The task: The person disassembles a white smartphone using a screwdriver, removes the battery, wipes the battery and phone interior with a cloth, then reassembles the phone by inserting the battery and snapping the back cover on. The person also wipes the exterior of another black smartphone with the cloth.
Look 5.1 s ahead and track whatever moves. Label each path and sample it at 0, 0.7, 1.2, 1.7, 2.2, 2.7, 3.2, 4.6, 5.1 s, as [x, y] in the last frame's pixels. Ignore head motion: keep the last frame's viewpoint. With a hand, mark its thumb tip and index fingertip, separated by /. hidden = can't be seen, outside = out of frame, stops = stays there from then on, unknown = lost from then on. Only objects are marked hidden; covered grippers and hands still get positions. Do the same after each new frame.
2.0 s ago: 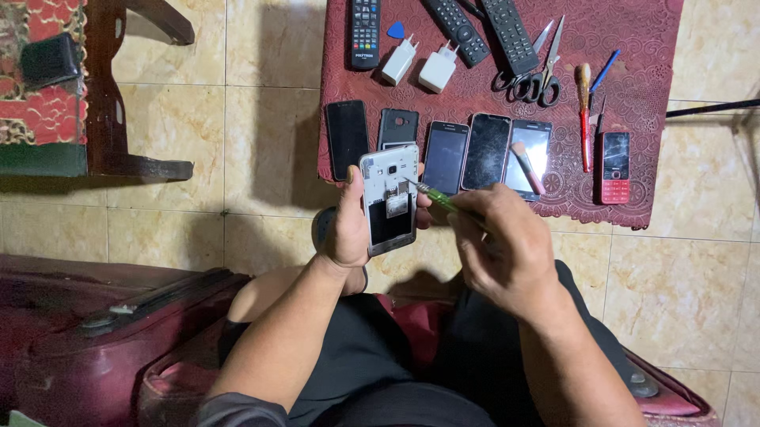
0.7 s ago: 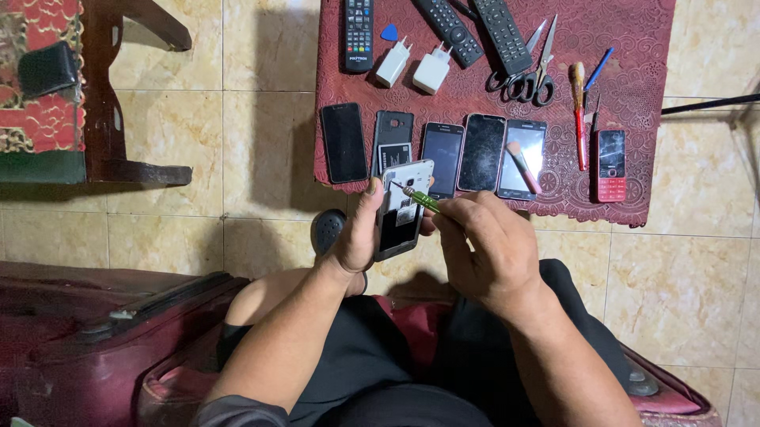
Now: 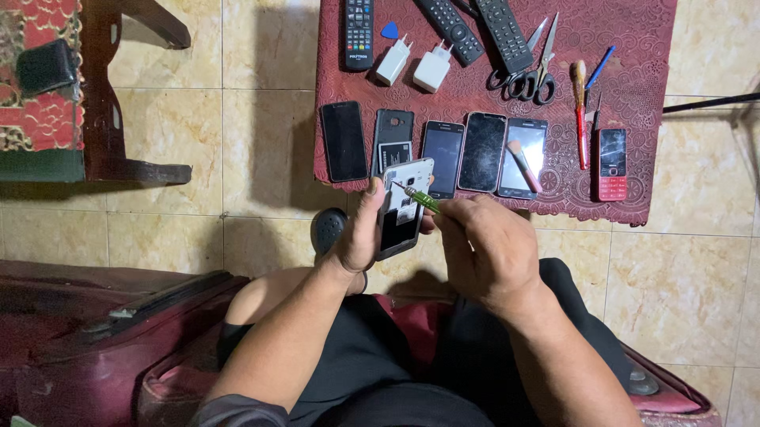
left hand: [369, 179]/[425, 189] [371, 181]/[425, 191] [372, 182]/[421, 196] [370, 181]/[419, 184] [373, 183]/[417, 185] [376, 181]/[422, 193] [371, 186]/[418, 190] [358, 175]/[424, 173] [361, 177]/[423, 174]
right hand: [441, 213]/[444, 206] [442, 212]/[444, 202] [441, 210]/[443, 202] [449, 199]/[455, 180] [457, 197]/[458, 182] [444, 208]/[451, 200] [444, 209]/[455, 200] [426, 222]/[433, 212] [428, 217]/[439, 207]

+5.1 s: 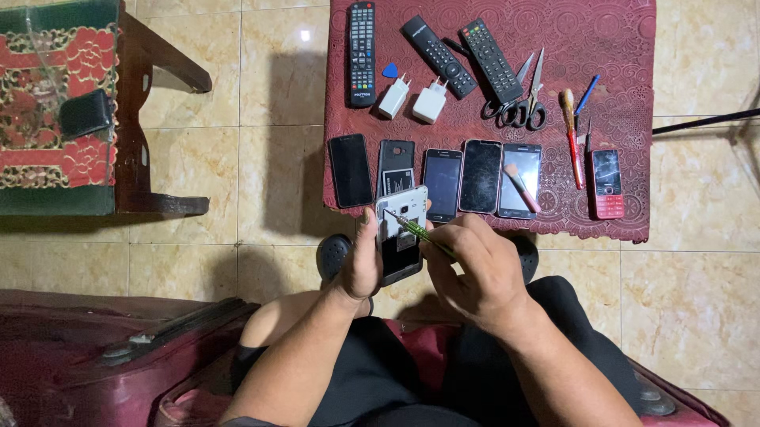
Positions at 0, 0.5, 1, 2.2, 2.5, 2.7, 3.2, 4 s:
left hand: [364, 209]/[423, 205] [363, 208]/[422, 206] [364, 209]/[422, 206] [370, 215]/[424, 227] [373, 220]/[426, 227] [371, 216]/[425, 226] stops

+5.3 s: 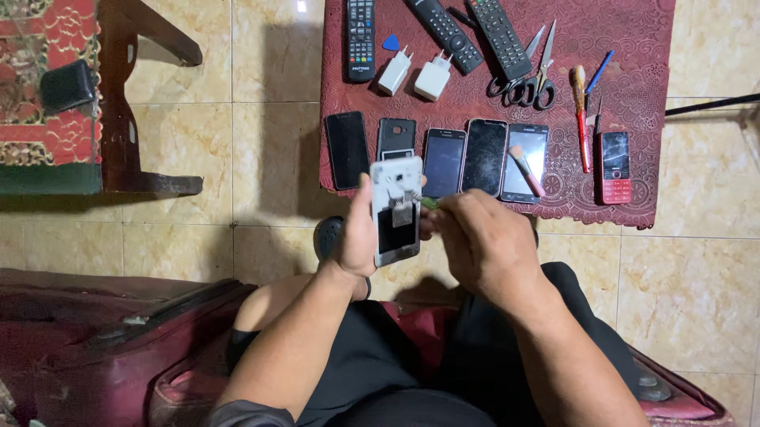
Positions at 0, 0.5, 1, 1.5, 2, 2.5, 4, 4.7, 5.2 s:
green screwdriver: [429, 203] [410, 215] [406, 221] [413, 226] [409, 222] [414, 228] [398, 221] [405, 221] [404, 222]
left hand: [359, 174]/[423, 180] [356, 167]/[416, 172] [361, 170]/[418, 174] [362, 177]/[417, 177] [362, 180]/[416, 176] [360, 181]/[413, 174] [350, 175]/[407, 175] [350, 177]/[405, 175] [354, 179]/[408, 181]
right hand: [435, 214]/[441, 209] [421, 226]/[423, 218] [417, 235]/[420, 225] [416, 241]/[422, 228] [417, 230]/[437, 233] [406, 237]/[421, 226] [413, 241]/[412, 226] [413, 233]/[419, 224] [413, 232]/[422, 224]

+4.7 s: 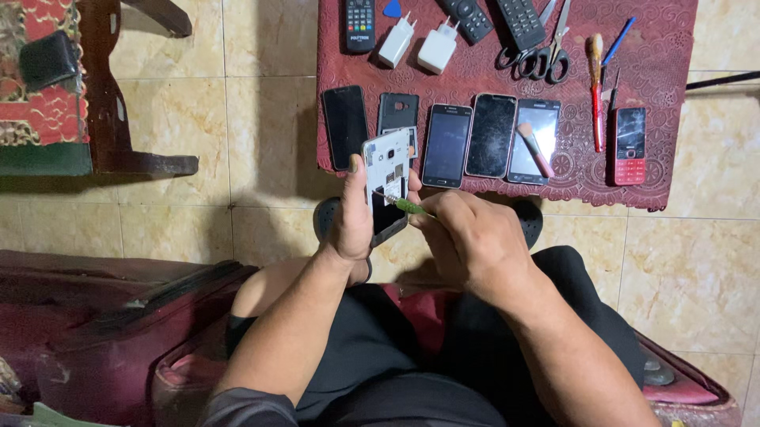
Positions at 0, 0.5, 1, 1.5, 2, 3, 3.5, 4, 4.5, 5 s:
white smartphone with open back: [387, 185] [390, 187] [391, 186] [391, 186] [391, 186] [391, 185] [392, 184] [393, 182] [342, 158] [425, 220]
green screwdriver: [408, 206] [407, 207] [409, 210] [417, 214] [415, 214] [411, 210] [409, 209] [411, 208] [490, 210] [465, 248]
left hand: [349, 158]/[408, 154] [353, 160]/[411, 161] [354, 160]/[412, 165] [353, 159]/[410, 161] [355, 159]/[413, 161] [355, 159]/[413, 157] [356, 161]/[412, 163] [356, 159]/[414, 171] [285, 135]/[360, 120] [401, 181]/[453, 181]
right hand: [416, 219]/[424, 210] [417, 218]/[426, 209] [415, 220]/[423, 209] [415, 229]/[425, 209] [419, 230]/[426, 214] [417, 228]/[427, 218] [412, 222]/[420, 211] [413, 222]/[419, 204] [492, 222]/[495, 217] [457, 250]/[452, 266]

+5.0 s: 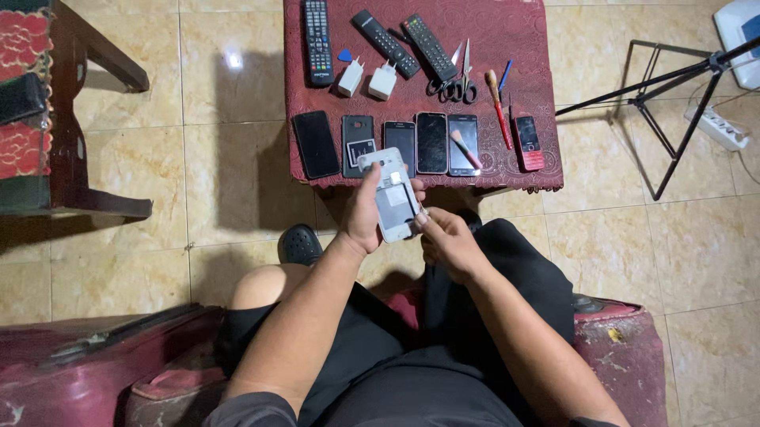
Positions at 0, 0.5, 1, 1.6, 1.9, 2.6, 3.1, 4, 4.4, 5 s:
white smartphone with open back: [391, 195] [403, 187] [417, 150] [409, 155] [405, 151] [413, 147] stops
green screwdriver: [424, 213] [437, 213] [447, 165] [434, 167] [431, 169] [505, 138] [498, 136] stops
phone battery: [361, 152] [361, 152] [361, 152] [363, 156] [366, 155] [364, 157] [363, 147] [303, 143] [337, 154] [378, 189]
white cloth: hidden hidden hidden hidden hidden hidden hidden hidden [565, 394] [562, 377]
left hand: [370, 165]/[406, 167] [390, 185]/[402, 182] [363, 161]/[353, 149] [354, 176]/[352, 146] [355, 173]/[354, 151] [371, 173]/[350, 157] [358, 144]/[351, 155] [292, 135]/[307, 122] [320, 139]/[338, 125] [356, 161]/[398, 168]
right hand: [418, 216]/[416, 231] [426, 217]/[421, 221] [436, 171]/[433, 177] [427, 178]/[427, 186] [425, 179]/[432, 180] [502, 149]/[508, 141] [502, 150]/[506, 143] [515, 153]/[517, 151] [533, 201]/[529, 195] [553, 406]/[567, 373]

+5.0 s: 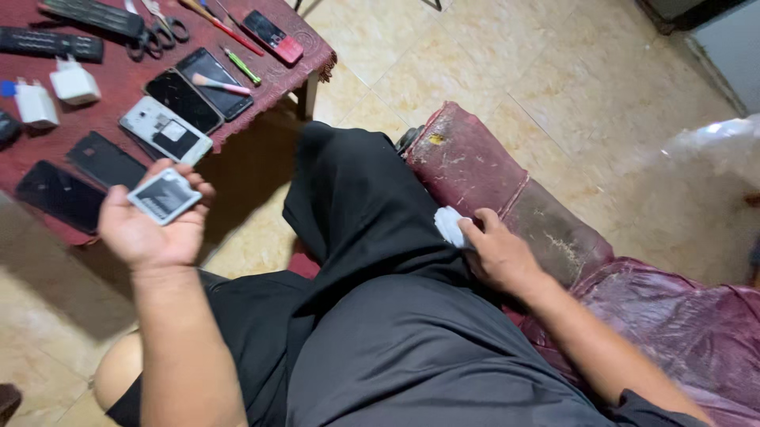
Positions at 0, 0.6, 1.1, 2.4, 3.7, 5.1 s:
phone battery: [165, 196] [211, 204] hidden [147, 192] hidden [176, 210]
white cloth: [451, 227] [178, 196] [41, 203] [163, 164] [130, 173] [143, 176]
left hand: [117, 187]/[165, 163] [142, 189]/[192, 165] [98, 220]/[132, 191] [165, 176]/[166, 178] [126, 198]/[168, 180] [190, 197]/[196, 193]
right hand: [471, 254]/[463, 220] [257, 208]/[216, 181] [121, 233]/[64, 210] [167, 169]/[154, 164] [169, 204]/[137, 184] [184, 187]/[151, 170]

